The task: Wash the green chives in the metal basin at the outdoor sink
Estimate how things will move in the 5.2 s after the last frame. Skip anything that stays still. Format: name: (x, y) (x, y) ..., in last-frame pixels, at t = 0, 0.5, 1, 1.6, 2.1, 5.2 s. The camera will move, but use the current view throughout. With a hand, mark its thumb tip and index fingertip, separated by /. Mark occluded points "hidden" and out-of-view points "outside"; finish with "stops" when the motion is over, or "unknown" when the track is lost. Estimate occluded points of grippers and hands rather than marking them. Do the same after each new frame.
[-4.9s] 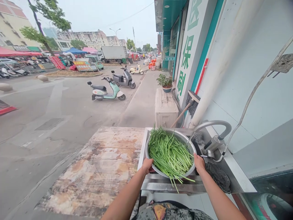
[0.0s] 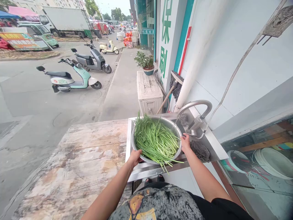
round metal basin: (157, 141) (157, 141) (158, 141) (161, 141) (135, 149) (92, 179)
bunch of green chives: (155, 141) (155, 141) (156, 142) (157, 142) (129, 151) (87, 174)
faucet lever handle: hidden (188, 132) (192, 125) (192, 125) (192, 125) hidden
left hand: (143, 153)/(142, 147) (143, 153)/(142, 147) (143, 153)/(141, 148) (141, 154)/(139, 149) (106, 175)/(105, 168) unknown

